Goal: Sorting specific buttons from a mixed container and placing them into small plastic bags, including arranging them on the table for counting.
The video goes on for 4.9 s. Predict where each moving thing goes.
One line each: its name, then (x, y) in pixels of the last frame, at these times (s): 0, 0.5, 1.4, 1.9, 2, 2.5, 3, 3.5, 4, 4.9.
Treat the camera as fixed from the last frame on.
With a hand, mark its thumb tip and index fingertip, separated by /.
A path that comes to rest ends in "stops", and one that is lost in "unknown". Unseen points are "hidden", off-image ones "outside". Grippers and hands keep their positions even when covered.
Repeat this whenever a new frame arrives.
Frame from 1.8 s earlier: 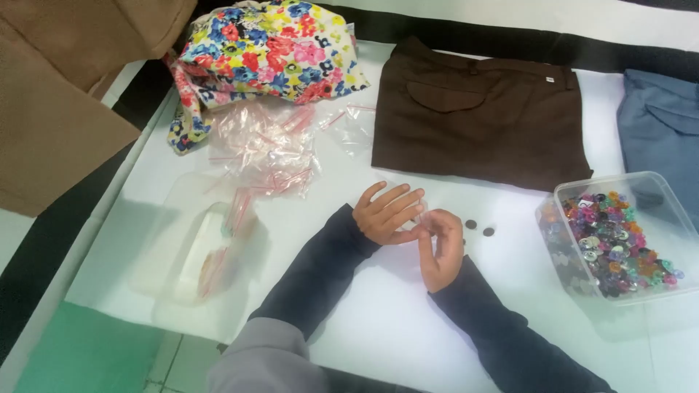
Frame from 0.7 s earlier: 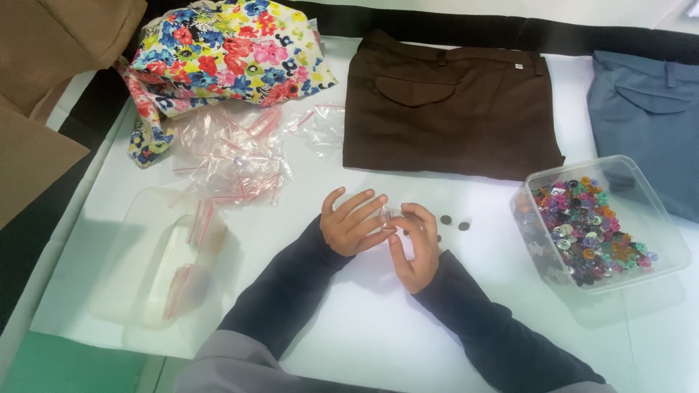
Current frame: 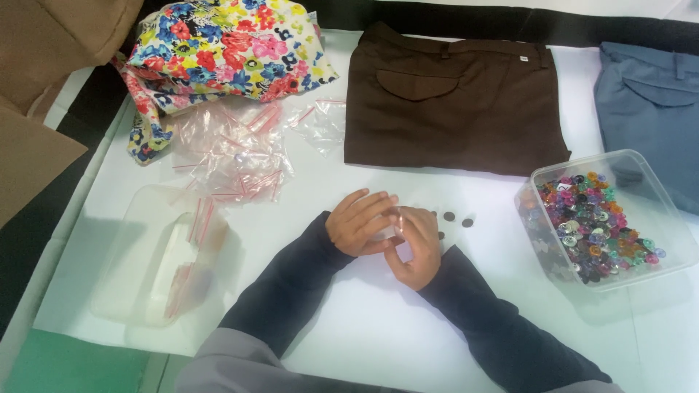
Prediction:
small clear zip bag with red seal: (393, 224) (388, 214) (384, 205) (390, 220) (389, 220) (392, 217) (365, 191) (372, 200) (383, 217) (364, 191)
left hand: (396, 241)/(398, 218) (385, 216)/(384, 202) (360, 186)/(359, 184) (404, 229)/(398, 203) (404, 230)/(400, 200) (402, 227)/(398, 200) (383, 199)/(363, 167) (388, 208)/(378, 176) (400, 235)/(394, 195) (385, 198)/(361, 171)
right hand: (383, 236)/(380, 217) (403, 225)/(396, 215) (420, 223)/(403, 205) (402, 224)/(391, 206) (393, 229)/(384, 213) (391, 227)/(383, 214) (395, 223)/(389, 202) (396, 215)/(396, 208) (394, 222)/(395, 217) (402, 219)/(396, 214)

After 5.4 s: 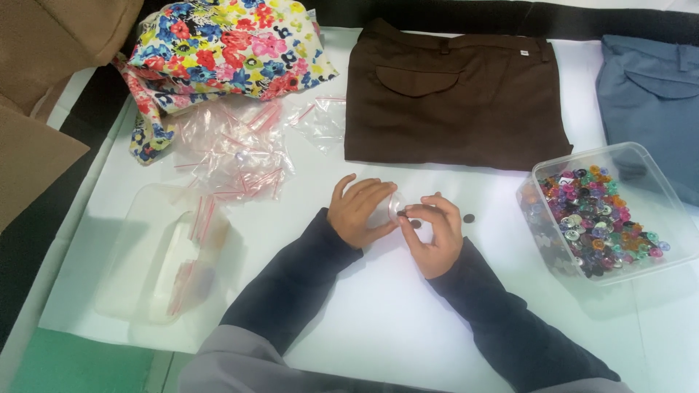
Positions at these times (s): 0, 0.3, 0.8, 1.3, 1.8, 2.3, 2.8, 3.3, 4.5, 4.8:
small clear zip bag with red seal: (387, 209) (383, 214) (382, 213) (358, 184) (381, 204) (382, 212) (331, 175) (395, 203) (382, 180) (420, 213)
dark brown button: (415, 224) (415, 224) (415, 224) (412, 216) (409, 209) hidden hidden hidden hidden hidden
dark brown button: (449, 212) (449, 212) (449, 212) (449, 212) (449, 212) (449, 212) (432, 211) (430, 216) hidden hidden
dark brown button: (469, 218) (469, 218) (469, 218) (469, 218) (469, 218) (469, 218) hidden hidden (432, 224) (453, 214)
left hand: (399, 220)/(395, 188) (399, 228)/(396, 194) (400, 222)/(394, 190) (382, 190)/(354, 163) (401, 217)/(390, 180) (401, 227)/(393, 187) (352, 171)/(317, 152) (417, 221)/(400, 182) (397, 181)/(381, 155) (435, 231)/(430, 190)
right hand: (400, 216)/(409, 214) (396, 217)/(404, 217) (400, 213)/(404, 213) (406, 223)/(396, 212) (411, 214)/(413, 210) (404, 215)/(407, 212) (422, 213)/(422, 193) (431, 218)/(434, 213) (431, 229)/(426, 221) (447, 222)/(451, 216)

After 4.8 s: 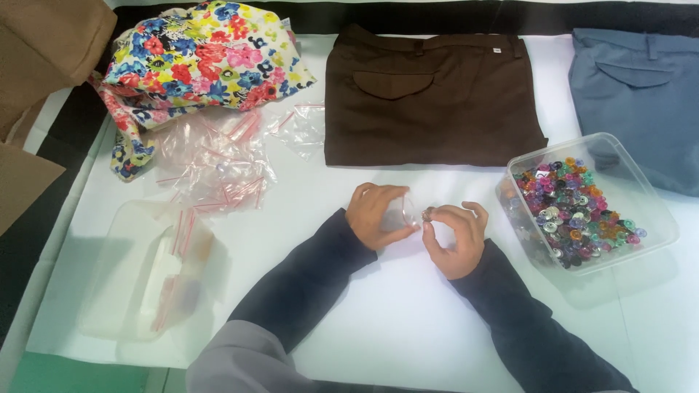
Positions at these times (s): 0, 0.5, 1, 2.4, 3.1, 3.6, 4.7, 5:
small clear zip bag with red seal: (400, 213) (401, 215) (373, 184) (366, 200) (409, 214) (409, 217) (422, 183) (425, 188)
left hand: (416, 230)/(408, 190) (417, 232)/(408, 193) (400, 193)/(368, 161) (396, 197)/(363, 170) (422, 231)/(412, 194) (421, 233)/(418, 199) (399, 197)/(404, 195) (411, 212)/(410, 201)
right hand: (425, 220)/(428, 215) (423, 218)/(421, 213) (432, 215)/(421, 189) (456, 209)/(457, 186) (451, 197)/(451, 191) (415, 218)/(421, 218) (446, 198)/(460, 173) (413, 212)/(415, 205)

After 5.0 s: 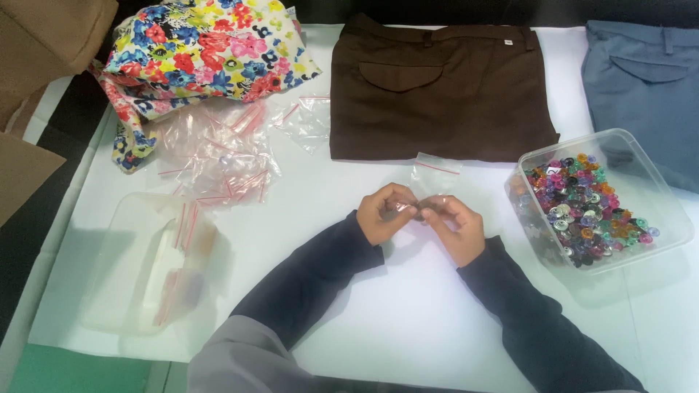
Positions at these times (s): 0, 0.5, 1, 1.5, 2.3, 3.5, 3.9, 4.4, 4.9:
small clear zip bag with red seal: (431, 184) (433, 184) (431, 183) (410, 185) stops
right hand: (419, 209)/(420, 202) (426, 205)/(423, 206) (433, 201)/(424, 203) (429, 213)/(432, 196) stops

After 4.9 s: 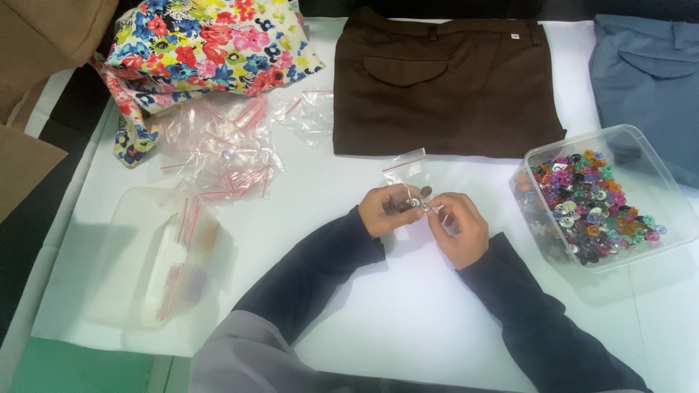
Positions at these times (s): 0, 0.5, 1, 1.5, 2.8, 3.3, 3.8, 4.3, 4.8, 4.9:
small clear zip bag with red seal: (408, 182) (406, 188) (405, 193) (409, 192) (417, 189) (407, 202) (406, 197) (416, 198) (416, 210) (413, 212)

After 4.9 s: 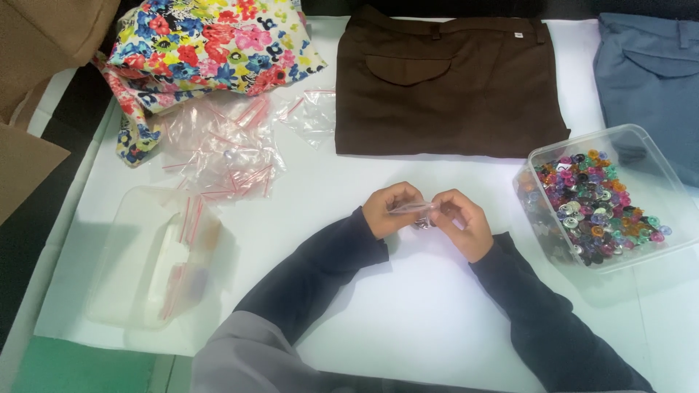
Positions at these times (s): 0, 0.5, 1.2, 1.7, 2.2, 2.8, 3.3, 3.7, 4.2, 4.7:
small clear zip bag with red seal: (415, 212) (419, 211) (416, 212) (428, 199) (436, 193) (441, 193) (438, 180) (441, 189) (444, 189) (448, 191)
left hand: (426, 217)/(427, 206) (426, 217)/(430, 205) (423, 218)/(427, 201) (429, 202)/(431, 198) (427, 203)/(429, 200) (429, 217)/(430, 193) (421, 206)/(420, 184) (423, 213)/(422, 189) (428, 213)/(424, 190) (424, 209)/(421, 200)
right hand: (431, 210)/(430, 208) (431, 209)/(428, 201) (429, 211)/(429, 204) (440, 199)/(437, 200) stops

